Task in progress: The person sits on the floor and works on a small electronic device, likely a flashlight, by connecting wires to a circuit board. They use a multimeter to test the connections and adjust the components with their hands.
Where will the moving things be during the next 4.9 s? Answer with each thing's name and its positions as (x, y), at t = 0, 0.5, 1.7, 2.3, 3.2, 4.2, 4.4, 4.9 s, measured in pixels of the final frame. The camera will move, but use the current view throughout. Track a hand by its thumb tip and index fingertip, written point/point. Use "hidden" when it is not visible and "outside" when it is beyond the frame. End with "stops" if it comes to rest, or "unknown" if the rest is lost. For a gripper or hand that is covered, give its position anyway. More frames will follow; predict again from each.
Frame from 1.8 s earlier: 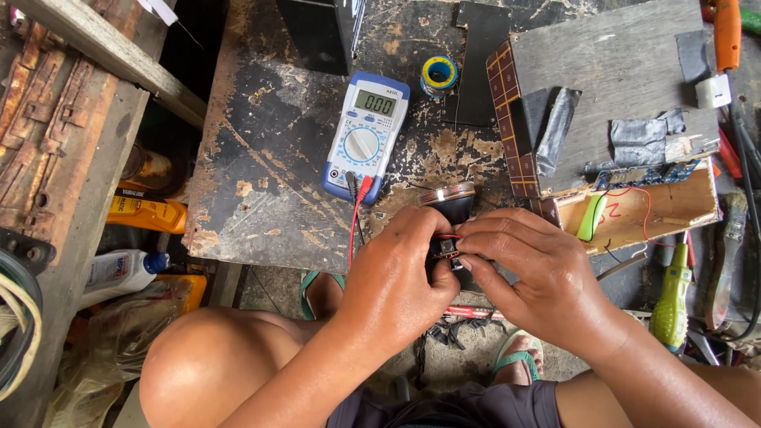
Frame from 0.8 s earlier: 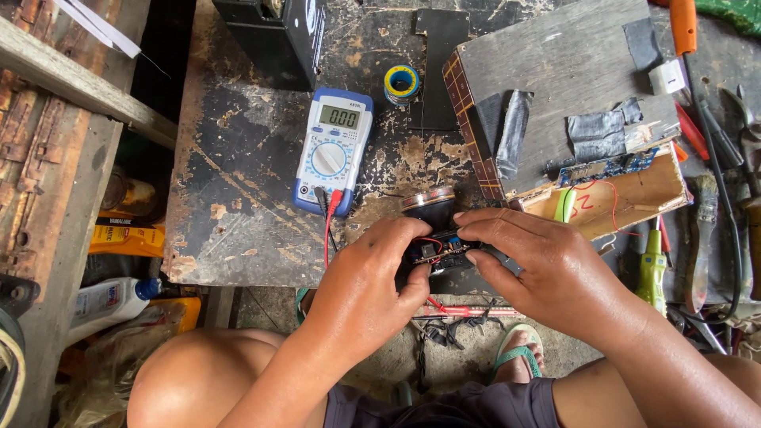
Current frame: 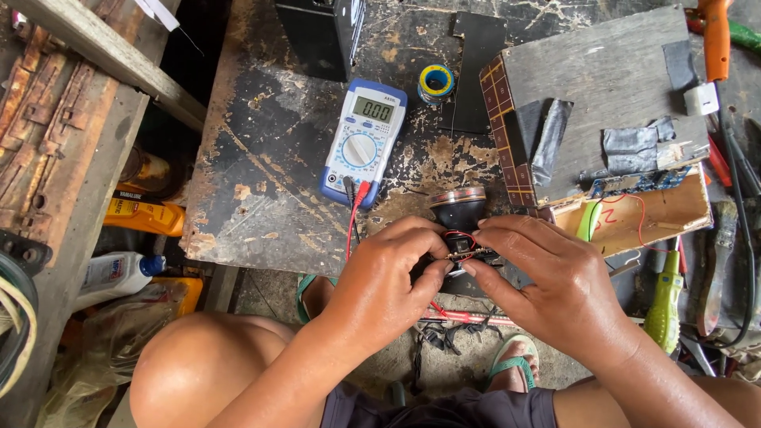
left hand: (442, 263)/(444, 260) (445, 267)/(439, 260) (439, 268)/(433, 255) (433, 262)/(431, 266) (440, 256)/(446, 240) (433, 250)/(441, 249) (426, 262)/(440, 251) (431, 251)/(442, 246)
right hand: (468, 265)/(474, 241) (459, 262)/(470, 244) (459, 257)/(468, 244) (463, 256)/(469, 244) (500, 257)/(494, 233) (500, 248)/(495, 243) (501, 245)/(500, 242) (502, 241)/(499, 238)

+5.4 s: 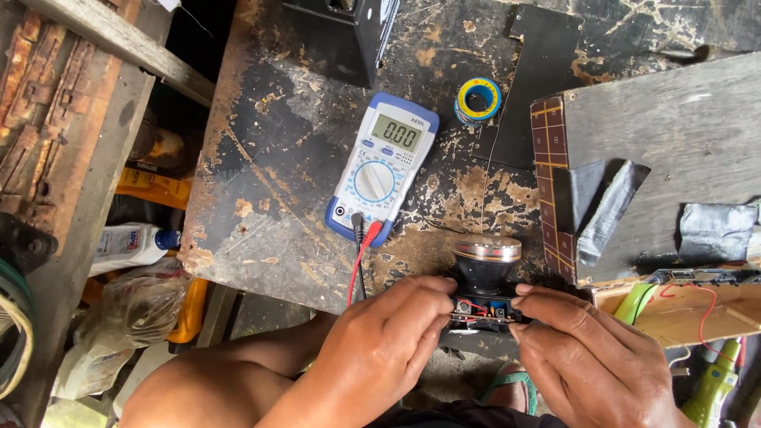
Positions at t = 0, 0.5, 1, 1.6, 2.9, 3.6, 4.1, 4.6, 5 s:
left hand: (444, 317)/(446, 309) (442, 324)/(456, 313) (449, 324)/(456, 314) (445, 317)/(446, 323) (428, 327)/(446, 326) (436, 329)/(454, 322) (445, 322)/(475, 294) (446, 320)/(461, 309) (441, 316)/(444, 326)
right hand: (520, 330)/(520, 330) (517, 337)/(509, 324) (517, 327)/(510, 302) (520, 331)/(509, 311) (519, 335)/(511, 316) (528, 337)/(520, 324) (533, 338)/(527, 326) (530, 343)/(528, 325) (523, 341)/(517, 322)

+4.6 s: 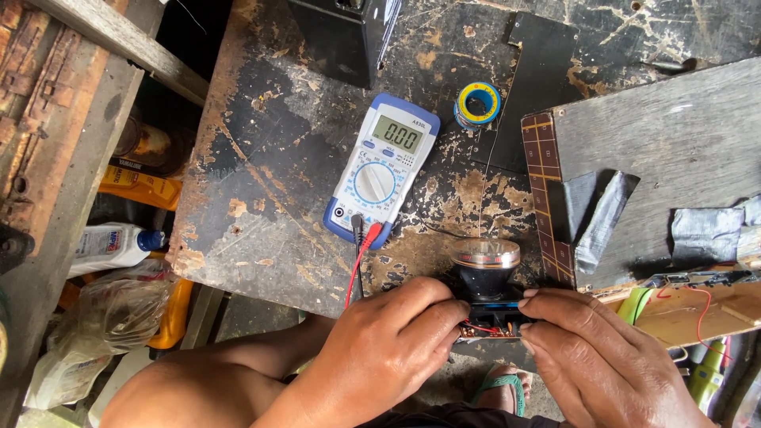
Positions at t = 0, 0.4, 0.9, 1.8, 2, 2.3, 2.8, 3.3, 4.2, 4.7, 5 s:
left hand: (446, 324)/(462, 312) (443, 319)/(446, 330) (452, 329)/(450, 333) (444, 327)/(445, 342) (451, 330)/(453, 331) (445, 326)/(451, 327) (438, 328)/(441, 337) (447, 336)/(449, 331) (453, 335)/(460, 329) (448, 332)/(446, 339) (437, 337)/(444, 349)
right hand: (531, 346)/(529, 328) (523, 344)/(518, 325) (516, 340)/(515, 322) (524, 347)/(516, 329) (521, 344)/(519, 329) (517, 344)/(519, 323) (536, 342)/(523, 308) (534, 354)/(537, 341) (542, 344)/(541, 340) stops

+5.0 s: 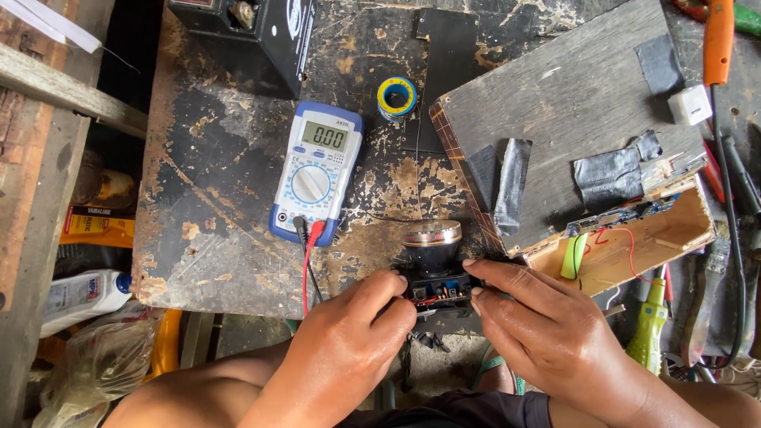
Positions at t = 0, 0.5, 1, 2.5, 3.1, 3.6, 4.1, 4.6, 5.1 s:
black headlamp with exposed circuit board: (435, 267) (432, 270) (432, 269) (429, 269) (428, 270) (430, 274) (431, 284) (425, 287) (414, 290)
left hand: (390, 317)/(393, 325) (391, 318)/(396, 322) (388, 312)/(394, 323) (401, 310)/(401, 317) (406, 309)/(408, 292) (405, 316)/(401, 312) stops
right hand: (480, 306)/(477, 304) (468, 305)/(462, 286) (474, 309)/(466, 293) (467, 310)/(467, 288) (466, 305)/(461, 289) (467, 306)/(462, 290) (455, 321)/(449, 293) (430, 313)/(419, 297) (410, 326)/(409, 323)

